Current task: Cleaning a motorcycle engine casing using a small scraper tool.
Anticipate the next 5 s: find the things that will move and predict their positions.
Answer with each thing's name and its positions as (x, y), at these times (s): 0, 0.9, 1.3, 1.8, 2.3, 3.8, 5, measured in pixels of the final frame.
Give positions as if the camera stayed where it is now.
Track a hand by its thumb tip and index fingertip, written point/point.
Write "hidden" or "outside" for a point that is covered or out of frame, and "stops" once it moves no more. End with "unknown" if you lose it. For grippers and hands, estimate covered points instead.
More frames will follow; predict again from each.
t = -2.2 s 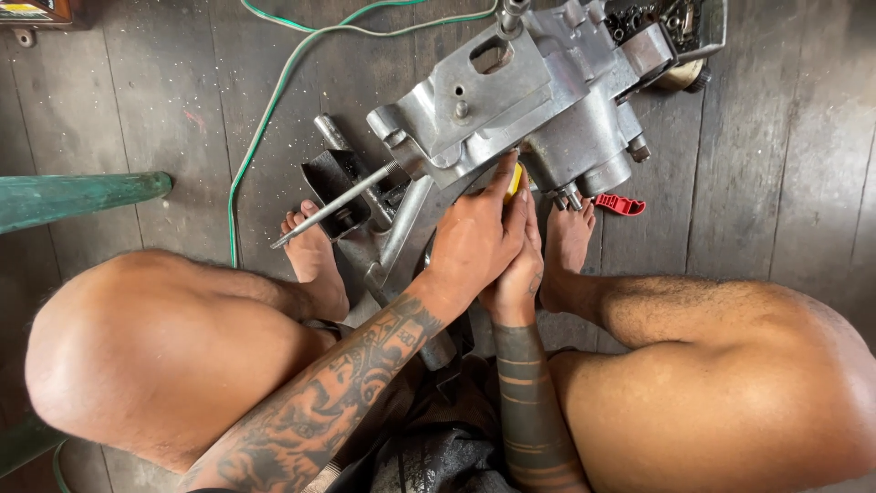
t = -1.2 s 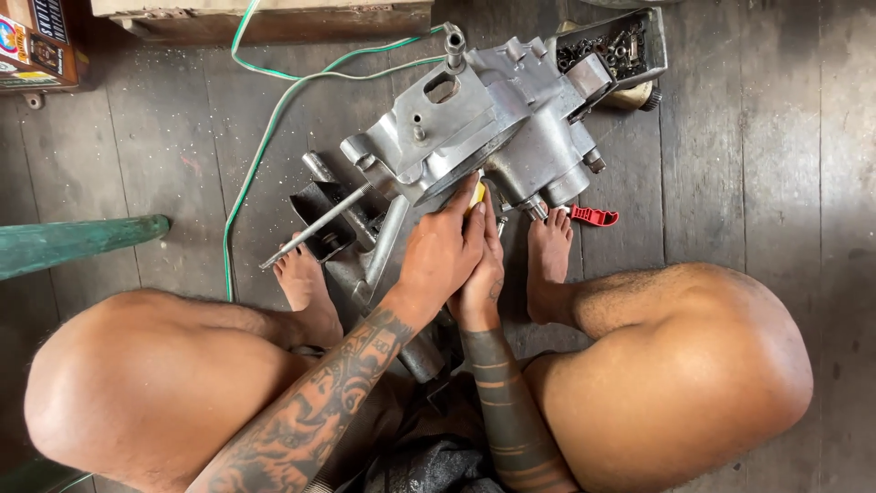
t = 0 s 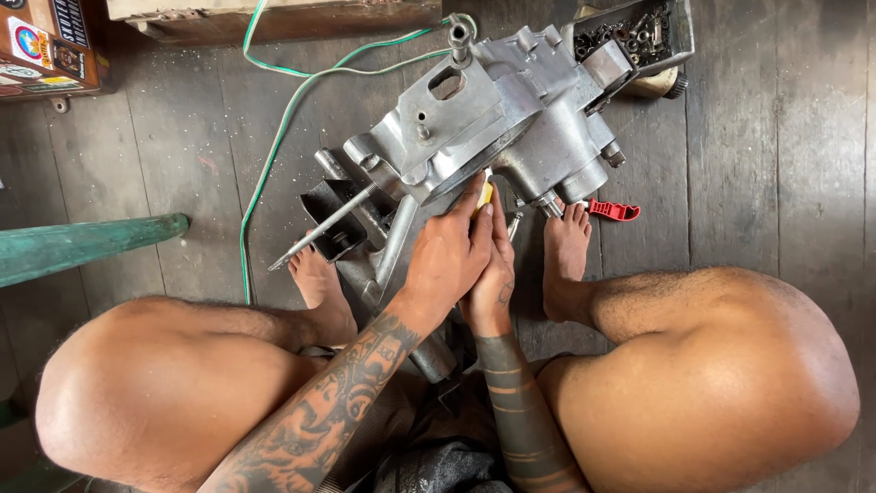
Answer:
left hand: (488, 216)/(488, 176) (490, 216)/(487, 176) (491, 215)/(488, 174) (494, 213)/(491, 171) (494, 208)/(493, 166) (504, 209)/(503, 168) (495, 215)/(495, 176)

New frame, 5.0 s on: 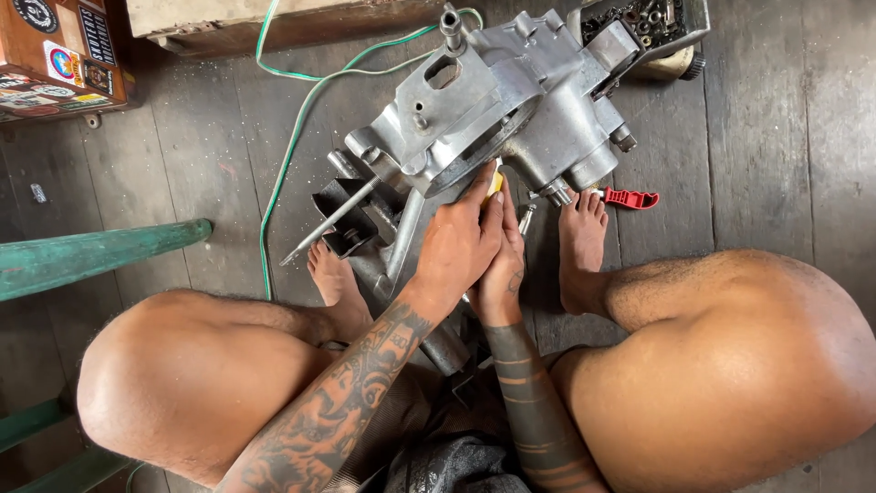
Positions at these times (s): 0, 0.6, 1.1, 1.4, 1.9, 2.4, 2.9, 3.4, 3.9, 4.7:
yellow utility knife scraper: (495, 185) (497, 182) (479, 191) (479, 197) (476, 204) (480, 201) (481, 202) stops
left hand: (499, 203)/(498, 165) (500, 202)/(500, 159) (479, 213)/(482, 169) (479, 217)/(476, 180) (502, 236)/(462, 194) (540, 266)/(465, 189) (542, 245)/(466, 190) stops
right hand: (499, 210)/(509, 180) (500, 209)/(510, 178) (483, 220)/(494, 185) (475, 228)/(490, 186) (473, 232)/(484, 191) (482, 231)/(486, 188) (484, 221)/(485, 182) (483, 223)/(488, 181) (490, 220)/(493, 180) (489, 233)/(490, 193)

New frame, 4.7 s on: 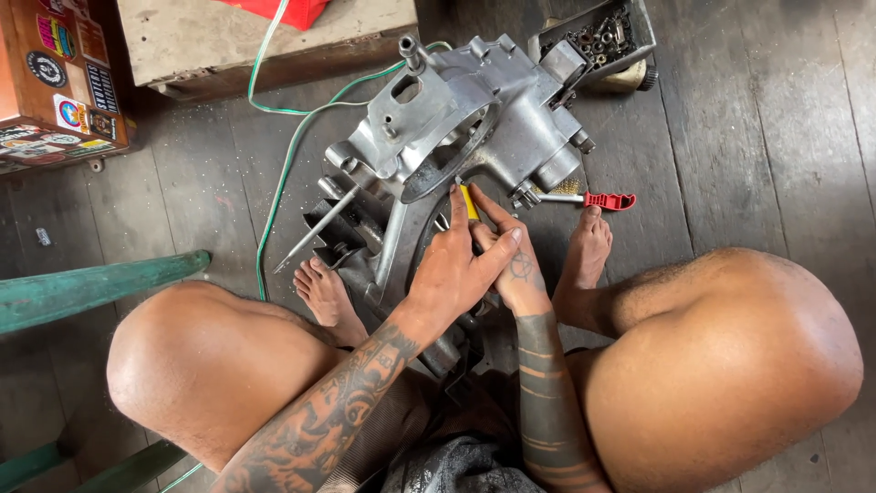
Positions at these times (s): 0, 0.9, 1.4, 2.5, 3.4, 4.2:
left hand: (518, 233)/(453, 194) (505, 229)/(456, 193) (504, 230)/(457, 194) (493, 230)/(458, 198) (492, 230)/(462, 198) (485, 225)/(468, 195)
right hand: (475, 229)/(474, 193) (464, 222)/(468, 180) (470, 217)/(475, 179) (463, 213)/(472, 170) (464, 220)/(477, 172) (464, 218)/(480, 180)

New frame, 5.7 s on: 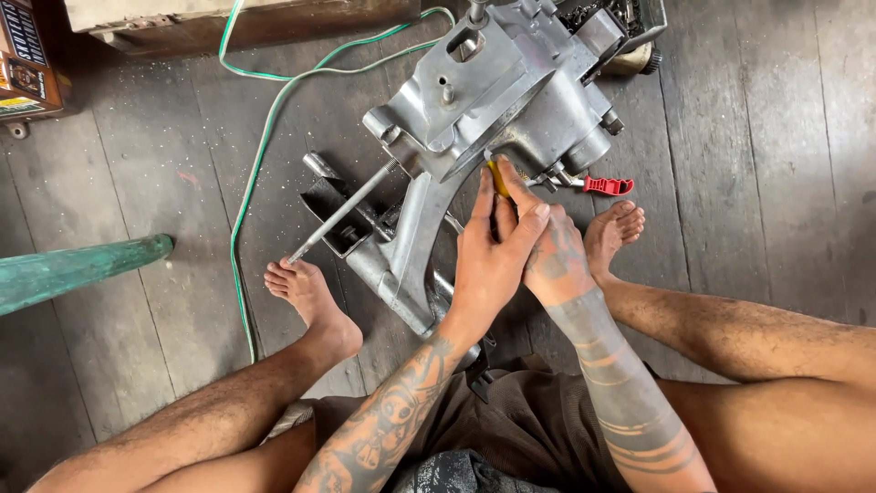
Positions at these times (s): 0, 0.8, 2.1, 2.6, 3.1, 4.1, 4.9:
yellow utility knife scraper: (498, 181) (500, 184) (500, 189) (489, 221) (478, 212) (465, 193) (461, 198)
left hand: (547, 211)/(487, 174) (551, 202)/(487, 171) (539, 203)/(482, 171) (541, 251)/(475, 216) (534, 247)/(463, 211) (504, 223)/(459, 186) (495, 221)/(449, 190)
right hand: (500, 209)/(501, 152) (499, 208)/(499, 155) (501, 215)/(494, 160) (506, 238)/(506, 189) (499, 237)/(502, 189) (463, 211)/(472, 164) (459, 221)/(464, 170)

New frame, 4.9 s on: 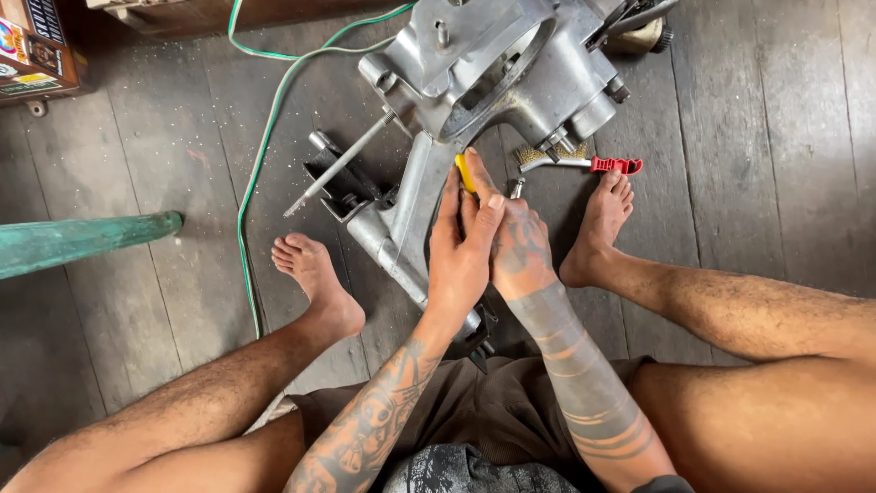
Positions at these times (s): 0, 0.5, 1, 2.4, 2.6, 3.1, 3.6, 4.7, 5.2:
yellow utility knife scraper: (467, 175) (481, 175) (503, 193) (484, 171) (488, 165) (490, 160) (486, 159) (480, 156) (480, 153)
left hand: (500, 196)/(455, 168) (525, 211)/(468, 172) (506, 199)/(527, 200) (497, 173)/(517, 172) (503, 173)/(524, 170) (503, 177)/(536, 166) (500, 175)/(532, 169) (497, 176)/(523, 169) (497, 176)/(524, 171)
right hand: (464, 200)/(471, 150) (471, 201)/(482, 154) (528, 198)/(510, 171) (506, 190)/(481, 154) (508, 184)/(486, 144) (514, 167)/(477, 147) (510, 164)/(470, 138) (506, 166)/(473, 144) (505, 171)/(472, 140)

